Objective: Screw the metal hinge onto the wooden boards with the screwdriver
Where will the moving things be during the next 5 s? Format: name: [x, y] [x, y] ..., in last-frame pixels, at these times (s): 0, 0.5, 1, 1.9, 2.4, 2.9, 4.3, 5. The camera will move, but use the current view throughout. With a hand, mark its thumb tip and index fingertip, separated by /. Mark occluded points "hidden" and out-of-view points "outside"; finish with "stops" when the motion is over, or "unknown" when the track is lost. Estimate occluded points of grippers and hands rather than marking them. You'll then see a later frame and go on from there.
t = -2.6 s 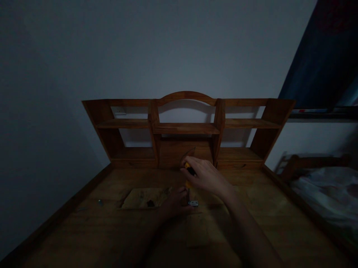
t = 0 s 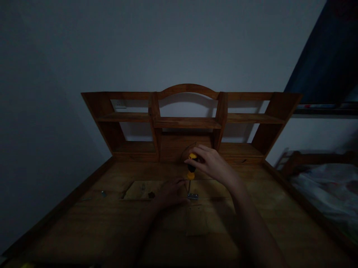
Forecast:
right hand: [189, 161]/[189, 157] [189, 162]/[185, 154] [191, 159]/[185, 150] [192, 156]/[189, 154] [191, 157]/[191, 154] [190, 159]/[191, 154] [186, 161]/[192, 158] [190, 162]/[183, 158]

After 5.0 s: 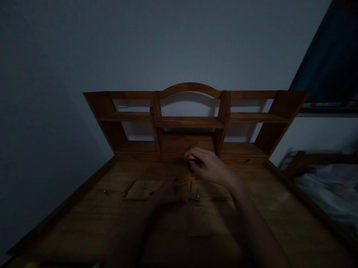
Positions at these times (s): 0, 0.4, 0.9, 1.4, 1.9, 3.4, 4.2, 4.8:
right hand: [192, 163]/[185, 158] [188, 161]/[187, 154] [187, 164]/[185, 153] [189, 163]/[184, 149] [191, 163]/[184, 152] [194, 164]/[190, 153] stops

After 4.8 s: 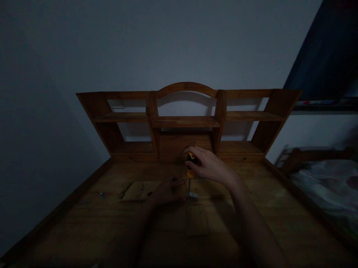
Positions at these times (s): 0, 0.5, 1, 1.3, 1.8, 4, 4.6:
right hand: [189, 163]/[185, 155] [188, 162]/[187, 154] [185, 166]/[187, 156] [190, 165]/[186, 152] [189, 162]/[183, 153] [184, 162]/[184, 147] [188, 165]/[183, 144]

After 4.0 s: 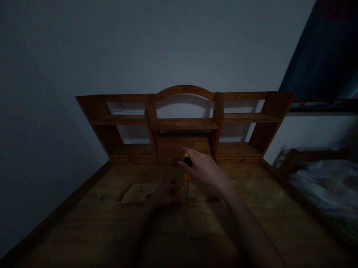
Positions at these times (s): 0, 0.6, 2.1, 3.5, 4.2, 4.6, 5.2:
right hand: [182, 163]/[183, 149] [186, 166]/[181, 145] [183, 163]/[180, 148] [183, 164]/[184, 155] [188, 163]/[182, 148] stops

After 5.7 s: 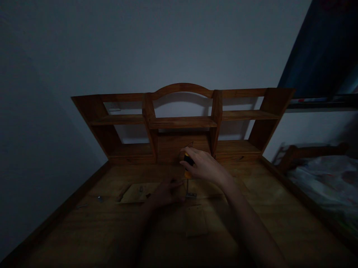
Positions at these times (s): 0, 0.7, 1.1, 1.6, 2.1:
right hand: [183, 163]/[183, 157] [182, 164]/[181, 155] [183, 165]/[178, 148] [181, 165]/[182, 157] [180, 164]/[183, 157]

